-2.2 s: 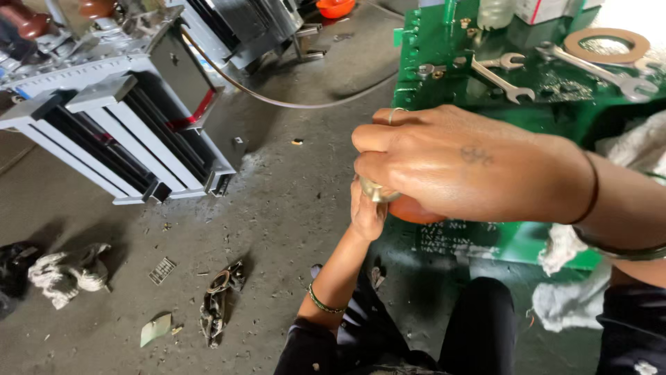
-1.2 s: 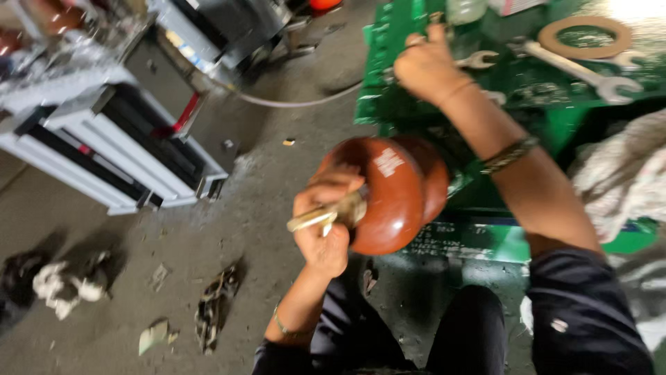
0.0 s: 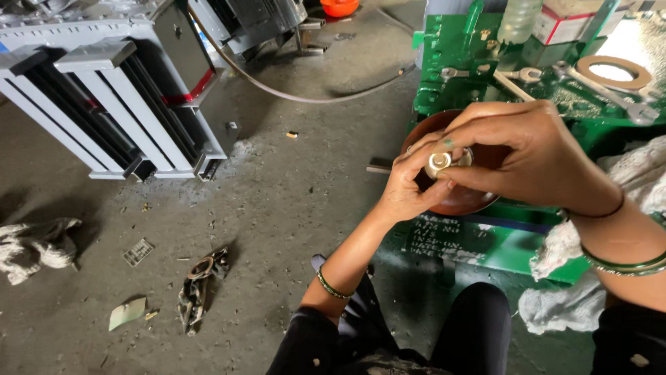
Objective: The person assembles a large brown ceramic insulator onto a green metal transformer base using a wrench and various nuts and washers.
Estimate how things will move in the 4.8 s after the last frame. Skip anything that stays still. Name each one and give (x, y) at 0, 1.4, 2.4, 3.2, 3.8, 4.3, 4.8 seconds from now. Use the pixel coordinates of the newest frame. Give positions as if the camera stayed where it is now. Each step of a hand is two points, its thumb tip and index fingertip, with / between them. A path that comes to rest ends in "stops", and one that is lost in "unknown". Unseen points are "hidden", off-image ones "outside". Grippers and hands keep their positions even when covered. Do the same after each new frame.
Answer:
left hand: (453, 180)/(457, 147) (453, 180)/(449, 145) (453, 177)/(455, 150) (447, 178)/(426, 130) (442, 178)/(419, 127) (446, 175)/(422, 133) (450, 195)/(417, 143)
right hand: (443, 171)/(438, 151) (428, 160)/(454, 160) (514, 198)/(518, 156) (457, 192)/(467, 137) (482, 172)/(472, 133) (447, 173)/(436, 137) (413, 150)/(432, 150)

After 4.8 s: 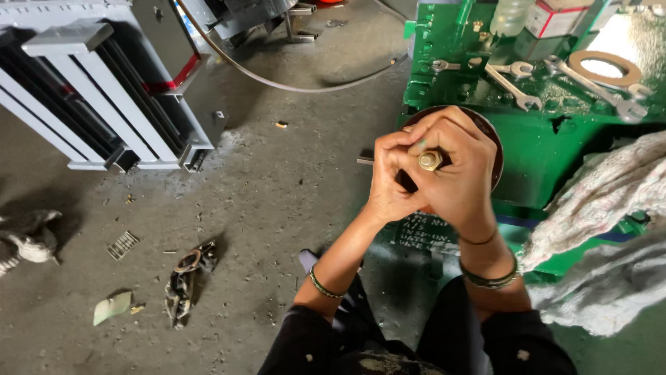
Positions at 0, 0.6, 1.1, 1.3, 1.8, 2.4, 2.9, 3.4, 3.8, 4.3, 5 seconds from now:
large silver open-end wrench: (512, 87) (512, 87) (512, 87) (512, 87) (512, 87) (512, 87) (512, 87) (512, 87) (488, 90) (543, 137) (513, 117)
brass hex nut: (430, 160) (427, 163) (429, 165) (428, 165) (425, 166) (426, 165) (419, 164) (439, 164) (439, 164) (439, 164) (446, 166)
left hand: (440, 192)/(409, 139) (444, 194)/(412, 141) (439, 189)/(411, 147) (439, 192)/(410, 149) (436, 192)/(413, 152) (441, 186)/(412, 151) (435, 188)/(405, 147) (423, 184)/(396, 143) (436, 189)/(420, 156) (438, 186)/(436, 145) (440, 178)/(447, 151)
right hand: (404, 147)/(423, 147) (411, 193)/(423, 149) (400, 153)/(424, 149) (407, 187)/(423, 144) (406, 180)/(412, 154) (484, 157)/(457, 156) (417, 174)/(421, 159) (476, 164)/(503, 127) (479, 88)/(484, 78) (554, 118)/(545, 123) (482, 154)/(481, 129)

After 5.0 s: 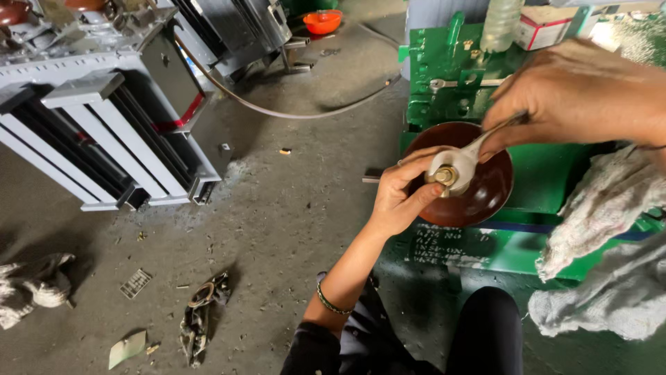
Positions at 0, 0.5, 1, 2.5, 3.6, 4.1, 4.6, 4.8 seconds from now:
large silver open-end wrench: (505, 125) (524, 211) (525, 97) (397, 224) (453, 235) (384, 158) (474, 106) (518, 131)
left hand: (443, 187)/(447, 161) (439, 178)/(454, 162) (446, 181)/(450, 159) (363, 253)/(366, 261) (403, 210)/(406, 217) (377, 172)/(363, 162) (447, 94)/(467, 79) (438, 130)/(457, 109)
right hand: (479, 161)/(476, 138) (488, 223)/(483, 180) (566, 44)/(552, 47) (380, 220)/(376, 198) (437, 303)/(429, 280) (515, 195)/(511, 198) (510, 5)/(506, 31) (589, 76)/(574, 82)

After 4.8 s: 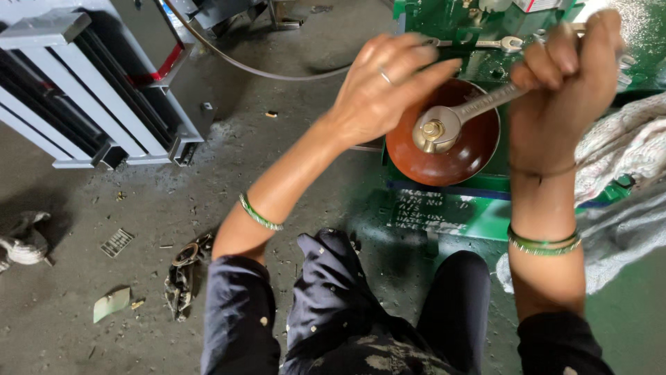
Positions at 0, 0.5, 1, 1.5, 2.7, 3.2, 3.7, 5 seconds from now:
large silver open-end wrench: (510, 92) (441, 205) (372, 150) (405, 66) (390, 193) (392, 102) (398, 78) (488, 80)
brass hex nut: (433, 130) (433, 136) (433, 134) (434, 139) (425, 147) (431, 145) (419, 139) (430, 142)
left hand: (428, 86)/(449, 62) (389, 184)/(394, 167) (379, 161)/(366, 169) (451, 53)/(441, 35) (399, 200)/(387, 217) (400, 79)/(394, 77) (393, 92)/(433, 67) (450, 155)/(438, 128)
right hand: (588, 32)/(572, 37) (391, 283)/(426, 277) (390, 232)/(404, 237) outside/(348, 9) (364, 271)/(366, 260) outside (366, 48)/(364, 49) outside/(541, 28)

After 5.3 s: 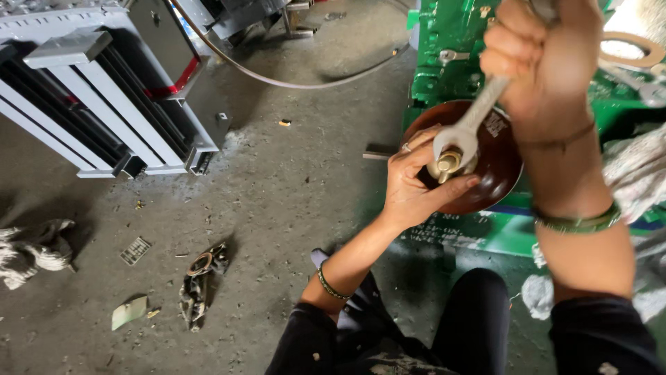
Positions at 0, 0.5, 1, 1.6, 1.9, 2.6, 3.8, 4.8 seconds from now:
large silver open-end wrench: (497, 83) (471, 80) (534, 178) (599, 221) (573, 119) (537, 212) (562, 151) (617, 158)
brass hex nut: (450, 160) (444, 161) (445, 161) (459, 159) (473, 154) (461, 157) (467, 168) (476, 167)
left hand: (473, 182)/(462, 152) (473, 170)/(462, 148) (468, 170)/(462, 139) (483, 160)/(475, 143) (488, 175)/(476, 118) (486, 179)/(479, 122) (488, 182)/(482, 138) (495, 181)/(488, 139)
right hand: outside/(557, 22) outside/(506, 31) (642, 192)/(593, 208) outside/(619, 208) outside (638, 246)/(606, 233) (655, 122)/(630, 157) outside

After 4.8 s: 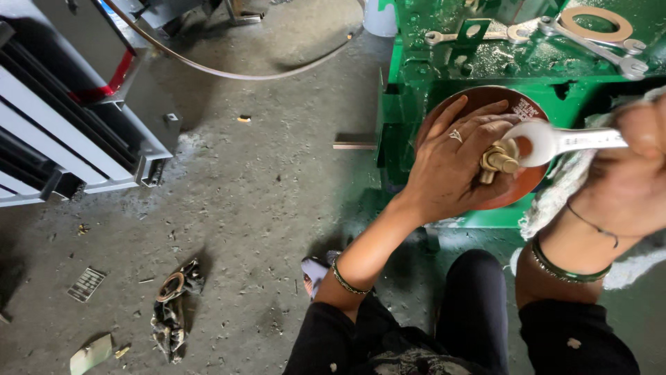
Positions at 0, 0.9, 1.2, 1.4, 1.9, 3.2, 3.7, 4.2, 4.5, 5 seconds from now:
large silver open-end wrench: (614, 138) (580, 134) (582, 148) (552, 212) (607, 187) (573, 114) (581, 147) (591, 183) (537, 222) (566, 231)
brass hex nut: (496, 158) (496, 159) (500, 158) (503, 158) (496, 152) (506, 156) (492, 151) (498, 159) (504, 158) (513, 156)
left hand: (517, 171)/(509, 127) (513, 175)/(510, 125) (517, 173)/(513, 124) (518, 174)/(519, 126) (513, 167)/(516, 127) (512, 173)/(506, 129) (499, 169)/(504, 134) (513, 189)/(513, 140) (519, 195)/(518, 142) (520, 178)/(530, 138)
right hand: outside (664, 96)/(642, 140) (658, 118)/(633, 158) (662, 273)/(579, 264) outside outside/(638, 127) unknown

